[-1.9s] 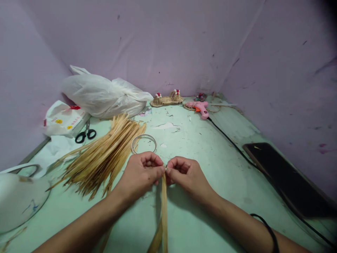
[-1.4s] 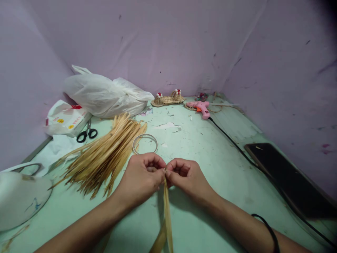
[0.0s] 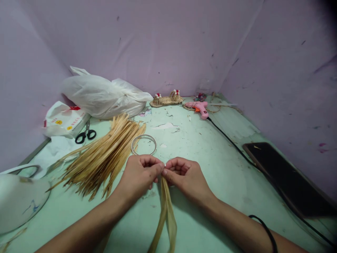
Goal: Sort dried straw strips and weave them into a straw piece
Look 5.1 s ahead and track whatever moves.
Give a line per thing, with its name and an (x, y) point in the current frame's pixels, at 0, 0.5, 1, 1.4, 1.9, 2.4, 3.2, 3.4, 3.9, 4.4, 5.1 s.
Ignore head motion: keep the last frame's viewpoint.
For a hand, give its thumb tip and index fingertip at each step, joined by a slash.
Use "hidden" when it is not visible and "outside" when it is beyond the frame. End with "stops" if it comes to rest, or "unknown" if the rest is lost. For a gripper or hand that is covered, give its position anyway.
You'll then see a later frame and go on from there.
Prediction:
small bunch of straw strips: (166, 207) (167, 207) (166, 207) (168, 204) (173, 212) (174, 215) (171, 208) (171, 209) (170, 212) stops
left hand: (165, 165)/(162, 169) (167, 166)/(164, 172) (168, 171)/(166, 177) (165, 170)/(160, 172) (169, 172)/(166, 179) (167, 176)/(167, 177) (165, 177)/(165, 178) (165, 176)/(165, 177) (166, 179)/(167, 182) (166, 180)/(168, 182) (165, 179)/(165, 180)
right hand: (159, 174)/(165, 171) (163, 168)/(167, 171) (167, 167)/(168, 170) (170, 174)/(167, 178) (170, 181)/(165, 183) (172, 181)/(168, 183) (173, 181)/(165, 178) (173, 181)/(166, 180) (174, 185)/(170, 186) (174, 184)/(168, 184) (175, 183)/(166, 182)

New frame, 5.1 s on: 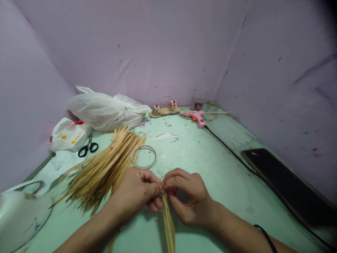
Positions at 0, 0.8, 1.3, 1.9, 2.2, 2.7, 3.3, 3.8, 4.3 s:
small bunch of straw strips: (168, 225) (172, 232) (173, 232) (168, 220) (167, 217) (169, 217) (168, 218) (171, 224) (165, 218)
small white tape backing: hidden (169, 198) (170, 199) (166, 181) (164, 178) (166, 179) hidden hidden (170, 176)
left hand: (165, 191)/(165, 191) (165, 198)/(168, 198) (166, 198)/(168, 201) (164, 183)/(163, 185) (164, 178)/(162, 180) (165, 177)/(162, 175) (169, 186)/(166, 194) (161, 189)/(161, 195) (169, 183)/(164, 186)
right hand: (175, 195)/(165, 194) (174, 201)/(176, 200) (174, 199)/(176, 198) (174, 176)/(173, 183) (169, 178)/(168, 183) (169, 178)/(169, 185) (170, 180)/(168, 187) (170, 190)/(165, 195) (173, 177)/(172, 183)

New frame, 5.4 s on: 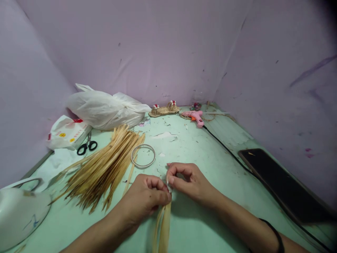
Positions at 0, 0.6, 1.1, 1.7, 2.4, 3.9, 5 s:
small bunch of straw strips: (164, 226) (162, 212) (161, 235) (160, 205) (143, 220) (161, 171) (162, 183)
small white tape backing: (168, 186) (166, 186) (165, 186) (165, 179) (161, 159) stops
left hand: (171, 198)/(166, 200) (164, 177)/(158, 182) (177, 211)/(172, 212) (160, 171)/(158, 173) (139, 169)/(138, 165) (155, 177)/(152, 184) (160, 192)/(165, 203)
right hand: (168, 180)/(171, 186) (172, 180)/(172, 184) (168, 176)/(170, 182) (162, 193)/(169, 189) (175, 183)/(165, 186) (167, 185)/(160, 174) (166, 184)/(163, 188)

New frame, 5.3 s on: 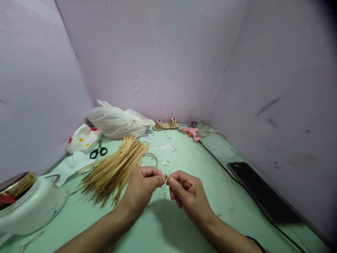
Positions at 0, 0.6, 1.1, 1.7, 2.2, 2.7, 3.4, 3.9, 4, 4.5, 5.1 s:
small bunch of straw strips: (167, 179) (164, 183) (211, 188) (202, 205) (194, 222) (187, 217) (184, 212) (186, 216) stops
left hand: (164, 180)/(165, 184) (157, 161)/(157, 174) (165, 167)/(159, 197) (165, 180)/(158, 201) (160, 172)/(152, 182) (152, 158)/(150, 179) (153, 157)/(162, 167) (167, 168)/(173, 174) (167, 169)/(170, 173) (153, 155)/(152, 166) (165, 180)/(166, 183)
right hand: (167, 179)/(169, 191) (165, 188)/(168, 195) (170, 185)/(170, 192) (162, 189)/(162, 202) (167, 185)/(167, 194) (169, 181)/(170, 187) (168, 175)/(164, 179) (164, 181)/(170, 185) (164, 181)/(171, 186) (168, 179)/(175, 183) (166, 179)/(169, 183)

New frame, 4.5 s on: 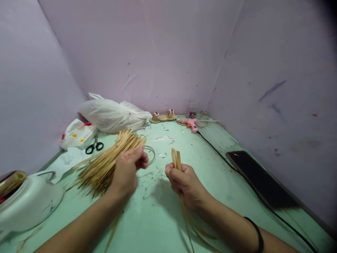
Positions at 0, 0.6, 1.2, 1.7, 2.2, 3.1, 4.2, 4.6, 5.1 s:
small bunch of straw strips: (183, 205) (181, 207) (184, 199) (182, 216) (177, 208) (197, 224) (187, 219) (181, 195) (177, 182)
single long straw strip: (116, 225) (116, 225) (116, 225) (116, 225) (116, 225) (116, 225) (116, 225) (116, 225) (120, 192)
left hand: (147, 148)/(147, 159) (161, 173)/(162, 175) (147, 158)/(143, 169) (160, 166)/(155, 172) (157, 156)/(158, 162) (161, 171)/(158, 178) (163, 170)/(161, 174) (130, 144)/(128, 148) (136, 175)/(134, 178)
right hand: (164, 171)/(171, 175) (161, 171)/(165, 175) (169, 162)/(174, 167) (155, 179)/(156, 186) (156, 174)/(150, 189) (160, 172)/(160, 172) (161, 172)/(165, 181) (166, 162)/(163, 168) (167, 159)/(165, 166)

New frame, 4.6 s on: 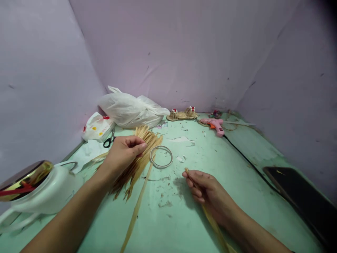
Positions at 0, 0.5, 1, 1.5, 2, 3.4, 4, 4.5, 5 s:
small bunch of straw strips: (210, 218) (204, 199) (204, 193) (210, 214) (224, 219) (220, 225) (218, 231) (216, 230) (215, 229)
silver metal ring: (161, 157) (161, 157) (161, 157) (163, 157) (183, 165) (184, 171) (182, 174) (183, 174) (186, 178)
single long straw strip: (137, 207) (138, 203) (145, 169) (151, 184) stops
left hand: (149, 145)/(147, 149) (153, 178)/(151, 183) (135, 182)/(131, 189) (157, 166)/(157, 171) (180, 178)/(180, 183) (184, 185)/(187, 190) (188, 195)/(195, 201) (187, 193)/(195, 200) (189, 195)/(193, 200)
right hand: (189, 171)/(185, 178) (190, 167)/(187, 175) (189, 169)/(186, 177) (186, 171)/(183, 180) (199, 173)/(200, 171) (196, 174)/(195, 169) (192, 187)/(195, 189) (190, 187)/(195, 188) (193, 178)/(193, 181)

